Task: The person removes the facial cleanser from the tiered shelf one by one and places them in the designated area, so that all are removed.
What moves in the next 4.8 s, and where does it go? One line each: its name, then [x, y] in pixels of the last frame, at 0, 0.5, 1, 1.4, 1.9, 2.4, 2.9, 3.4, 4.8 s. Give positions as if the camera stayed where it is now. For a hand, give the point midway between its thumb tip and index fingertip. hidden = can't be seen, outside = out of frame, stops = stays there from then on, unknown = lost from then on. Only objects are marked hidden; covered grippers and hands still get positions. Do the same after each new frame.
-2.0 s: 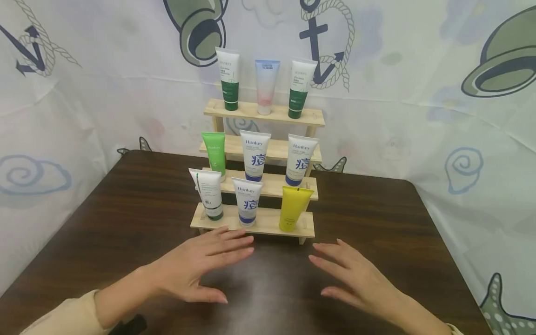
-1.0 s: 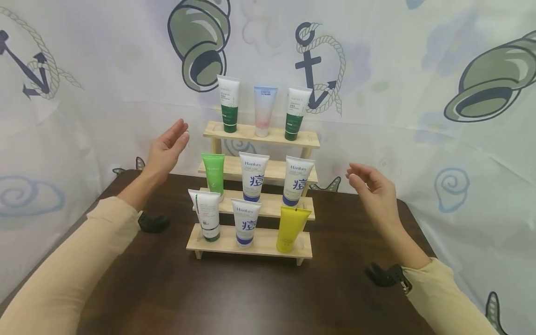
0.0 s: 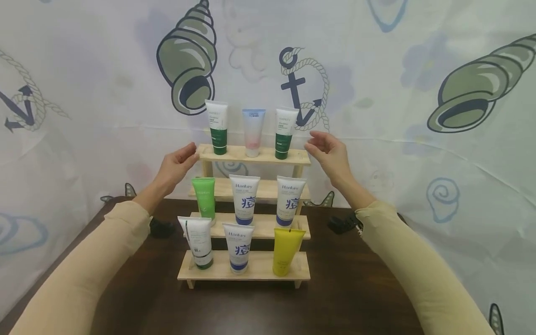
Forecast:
white and dark green cleanser tube: [284, 134] [284, 134] [284, 134] [283, 135] [287, 136] [299, 136] [327, 142] [355, 159] [380, 220]
right hand: [301, 140] [288, 136] [281, 136] [278, 138] [281, 138] [292, 139] [319, 146] [347, 162] [373, 223]

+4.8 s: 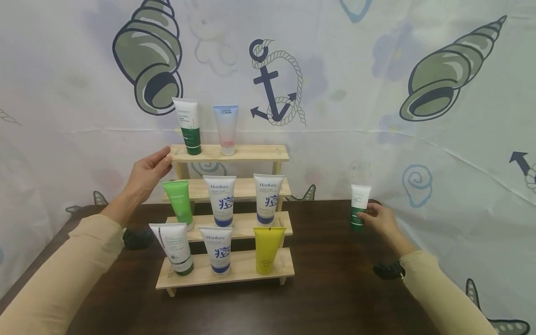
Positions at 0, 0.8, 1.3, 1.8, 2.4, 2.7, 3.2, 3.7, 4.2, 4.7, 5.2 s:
white and dark green cleanser tube: [359, 206] [354, 219] [352, 219] [351, 219] [351, 221] stops
right hand: [353, 210] [350, 221] [349, 220] [348, 220] [348, 222] [348, 222] [351, 222] [352, 194] [314, 145] [263, 121] [237, 118]

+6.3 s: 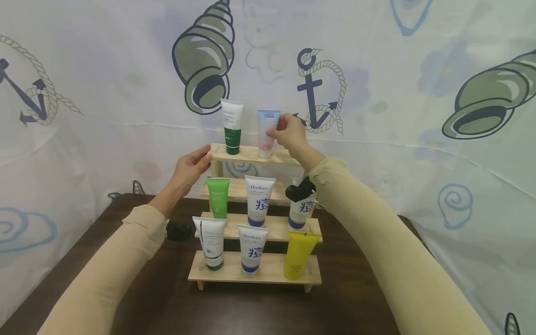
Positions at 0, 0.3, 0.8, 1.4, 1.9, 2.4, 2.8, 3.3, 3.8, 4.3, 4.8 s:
pale blue and pink cleanser tube: [267, 133] [267, 133] [272, 132] [307, 127] [360, 149] [374, 203] [366, 223] [361, 230] [359, 231] [357, 235] [356, 236]
right hand: [265, 128] [264, 130] [269, 129] [303, 124] [354, 150] [369, 200] [361, 218] [355, 224] [354, 224] stops

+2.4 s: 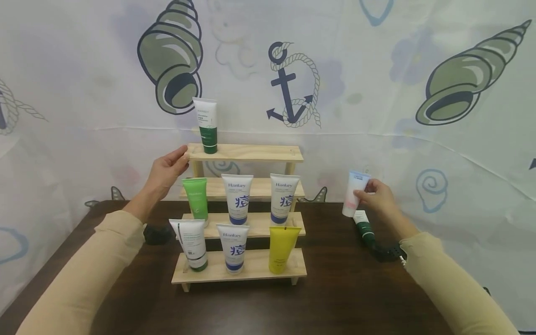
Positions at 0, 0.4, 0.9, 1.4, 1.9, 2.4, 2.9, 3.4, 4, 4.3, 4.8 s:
pale blue and pink cleanser tube: [354, 194] [349, 214] [345, 220] [343, 222] [341, 225] stops
right hand: [350, 190] [344, 208] [339, 215] [338, 215] [336, 218] [335, 218] [335, 218] [335, 219] [336, 221] [336, 221] [344, 197]

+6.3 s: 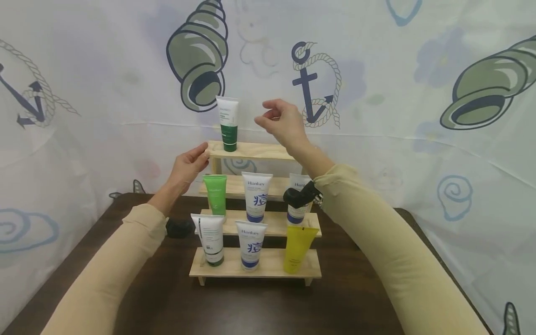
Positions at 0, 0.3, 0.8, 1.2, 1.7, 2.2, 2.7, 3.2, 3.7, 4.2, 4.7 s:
white and dark green cleanser tube: [229, 125] [229, 125] [229, 125] [228, 124] [229, 124] [232, 124] [246, 116] [285, 119] [324, 135] [347, 157] [349, 182]
right hand: [252, 113] [240, 112] [230, 111] [226, 115] [226, 116] [230, 116] [245, 107] [285, 111] [325, 127] [348, 149] [349, 176]

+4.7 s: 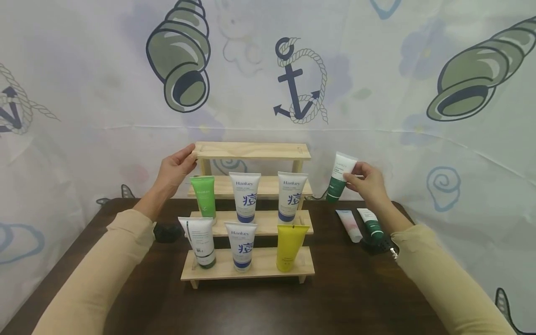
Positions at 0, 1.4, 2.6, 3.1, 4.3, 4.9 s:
white and dark green cleanser tube: [339, 178] [325, 216] [323, 221] stops
right hand: [339, 171] [321, 206] [319, 212] [320, 214] [323, 213] [330, 184]

